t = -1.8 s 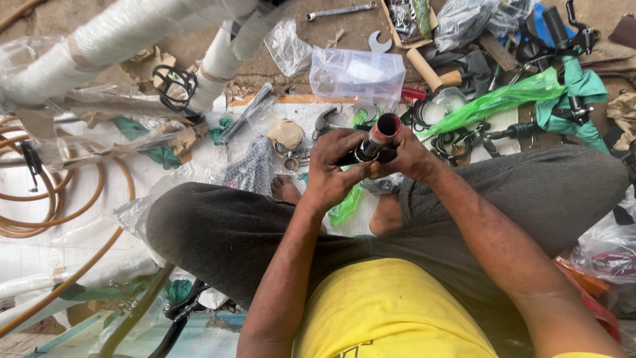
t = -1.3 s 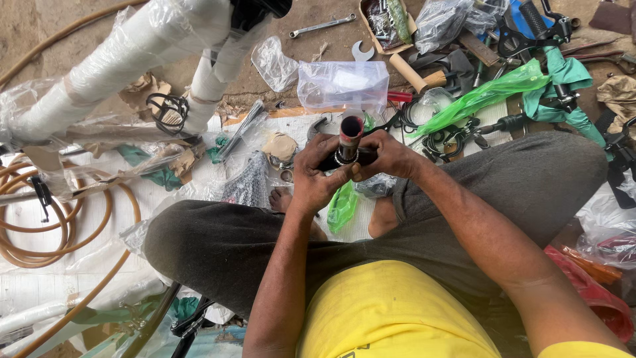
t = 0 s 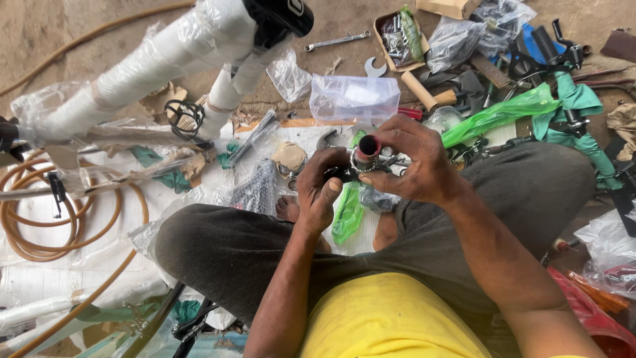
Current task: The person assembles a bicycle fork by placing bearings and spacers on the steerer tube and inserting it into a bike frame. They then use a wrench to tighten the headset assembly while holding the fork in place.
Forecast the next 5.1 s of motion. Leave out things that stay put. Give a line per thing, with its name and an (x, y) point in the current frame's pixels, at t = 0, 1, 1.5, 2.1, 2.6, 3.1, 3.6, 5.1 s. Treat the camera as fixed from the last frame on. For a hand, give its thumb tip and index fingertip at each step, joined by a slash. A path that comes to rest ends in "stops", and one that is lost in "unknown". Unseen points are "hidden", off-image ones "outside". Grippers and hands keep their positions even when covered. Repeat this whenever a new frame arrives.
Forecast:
black bicycle fork: (356, 171) (366, 196) stops
silver bearing ring: (364, 161) (349, 98) (341, 133) (401, 104) (393, 125) (365, 145) (367, 144) (361, 147)
silver bearing ring: hidden hidden hidden (333, 137) (338, 144) (345, 153) (352, 164) (352, 168)
left hand: (340, 182)/(344, 153) (298, 175)/(314, 161) (307, 126)/(338, 115) (319, 122)/(333, 126) (352, 143)/(356, 141) (357, 149)/(360, 148) (351, 134)/(361, 146) (346, 136)/(350, 151)
right hand: (365, 179)/(366, 145) (348, 118)/(350, 81) (350, 150)/(341, 118) (420, 106)/(399, 88) (399, 129)/(391, 116) (379, 146)/(378, 130) (384, 130)/(371, 122) (373, 130)/(370, 125)

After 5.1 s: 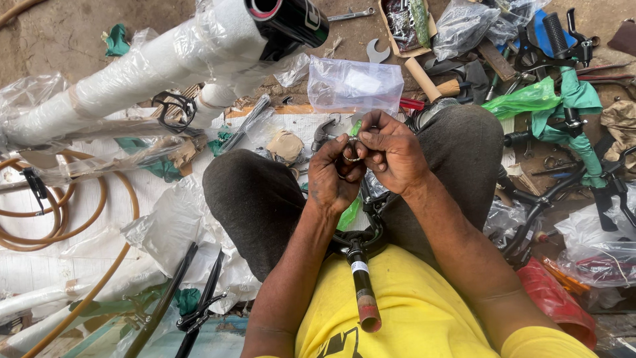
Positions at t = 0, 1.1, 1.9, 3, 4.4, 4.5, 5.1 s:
black bicycle fork: (356, 248) (356, 248) (356, 248) (356, 250) (370, 160) (371, 158) (369, 150)
silver bearing ring: (355, 149) (348, 144) (345, 152) (359, 125) (436, 103) (383, 143) (376, 136)
left hand: (340, 136)/(344, 152) (334, 133)/(335, 139) (303, 146)/(352, 137) (338, 257)/(342, 221) (370, 165)/(366, 132) (372, 165)/(364, 133) (372, 158)/(364, 128)
right hand: (368, 132)/(366, 126) (363, 155)/(362, 122) (339, 163)/(348, 135) (364, 133)/(356, 132) (435, 125)/(442, 96) (416, 136)/(420, 108) (378, 150)/(389, 124)

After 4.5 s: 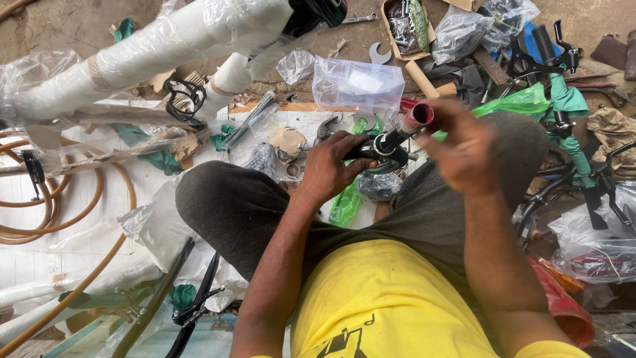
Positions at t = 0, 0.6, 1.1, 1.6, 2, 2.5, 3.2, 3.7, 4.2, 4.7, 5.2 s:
black bicycle fork: (384, 147) (377, 140) (378, 136) (381, 128) (417, 69) (385, 81) (374, 71) (361, 69) (343, 65) (334, 64) (335, 60)
plastic-wrapped bicycle frame: (134, 58) (134, 58) (134, 58) (134, 58) (134, 58) (134, 58) (149, 52) (130, 70) (110, 79) (90, 77) (92, 73)
silver bearing ring: (384, 145) (377, 139) (375, 134) hidden hidden hidden hidden hidden hidden hidden hidden
left hand: (373, 166)/(366, 136) (373, 159)/(366, 130) (366, 154)/(362, 124) (356, 127)/(359, 102) (227, 0)/outside outside (275, 21)/outside (245, 45)/(218, 1) (245, 44)/(219, 3) (247, 57)/(214, 9) (186, 50)/(154, 36)
right hand: (417, 136)/(421, 110) (380, 151)/(390, 126) (399, 131)/(398, 118) (380, 170)/(365, 160) (402, 76)/(402, 89) (373, 98)/(386, 110) (363, 86)/(372, 96) (354, 90)/(363, 93) (336, 82)/(344, 86) (335, 82)/(335, 79) (333, 76)/(332, 72)

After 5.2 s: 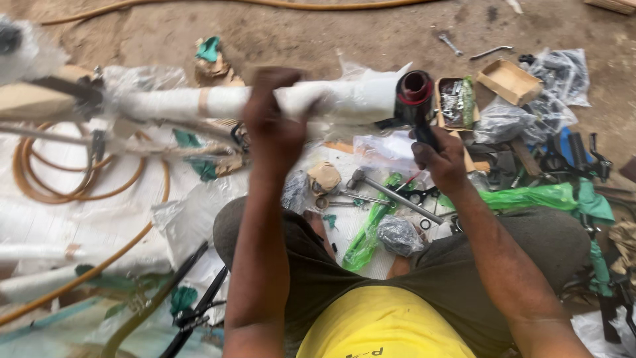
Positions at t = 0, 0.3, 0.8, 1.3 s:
black bicycle fork: (424, 134) (421, 136) (422, 136) (435, 145)
plastic-wrapped bicycle frame: (243, 101) (243, 101) (267, 86) (301, 75)
left hand: (319, 99)/(302, 83) (183, 97)/(202, 110) (232, 64)/(244, 64) (274, 50)/(280, 48)
right hand: (416, 145)/(411, 139) (410, 145)/(410, 134) (403, 151)/(407, 138) (398, 159)/(405, 144)

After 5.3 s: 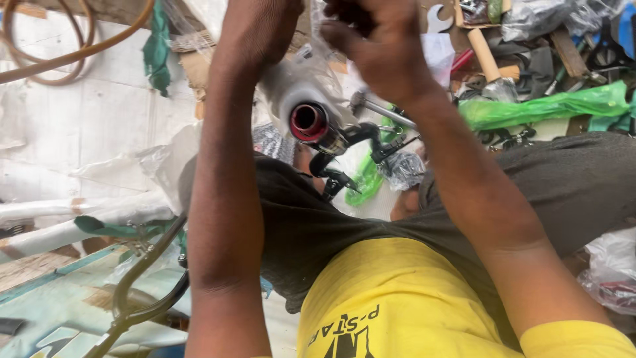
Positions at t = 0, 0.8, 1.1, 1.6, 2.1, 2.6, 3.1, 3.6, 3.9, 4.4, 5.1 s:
black bicycle fork: (343, 144) (343, 144) (343, 144) (343, 144) (343, 144) (343, 144) (343, 144) (343, 144) (343, 144) (343, 144) (353, 155)
plastic-wrapped bicycle frame: (273, 65) (273, 65) (273, 65) (273, 65) (273, 65) (273, 65) (273, 65) (267, 33) (238, 30) (244, 16) (250, 20)
silver bearing ring: hidden (317, 113) (298, 128) (288, 141) (295, 138) (299, 136) hidden hidden hidden hidden hidden
right hand: (326, 31)/(329, 14) (314, 119)/(315, 104) (298, 112)/(294, 107) (301, 146)/(281, 119) (296, 156)/(274, 123) (312, 143)/(287, 122) (508, 89)/(509, 89) (401, 172)/(404, 157) (400, 171)/(410, 159) (402, 176)/(404, 160) (377, 163)/(387, 148)

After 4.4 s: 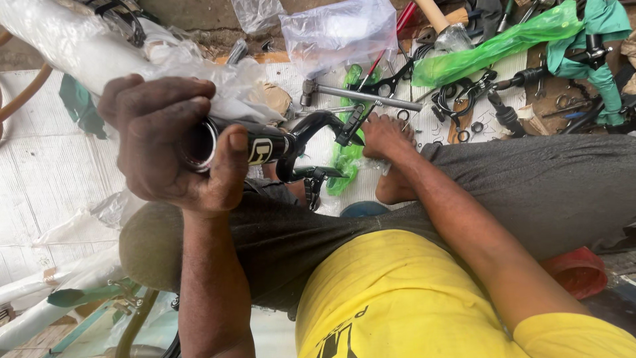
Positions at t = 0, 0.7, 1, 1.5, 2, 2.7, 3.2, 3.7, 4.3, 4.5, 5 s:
black bicycle fork: (298, 141) (313, 142) (312, 127) (324, 119) (320, 115) (308, 118) (282, 110) (232, 79) (276, 121) (273, 112) (244, 131)
plastic-wrapped bicycle frame: (75, 45) (84, 48) (11, 45) outside outside outside (138, 73) (187, 61) (78, 54) (79, 48) (78, 47)
left hand: (234, 124)/(203, 108) (251, 115)/(212, 95) (254, 124)/(209, 103) (255, 116)/(203, 96) (241, 116)/(188, 97) (236, 112)/(185, 89) (219, 74)/(107, 53) (155, 38)/(121, 45) (228, 104)/(141, 91) (222, 107)/(132, 96) (190, 88)/(99, 73)
right hand: (370, 149)/(369, 131) (341, 142)/(348, 124) (322, 133)/(325, 126) (324, 129)/(328, 124) (327, 129)/(333, 123) (324, 130)/(335, 131) (312, 120)/(321, 119) (283, 101)/(304, 101) (283, 136)/(290, 124) (324, 140)/(331, 117) (582, 40)/(617, 19)

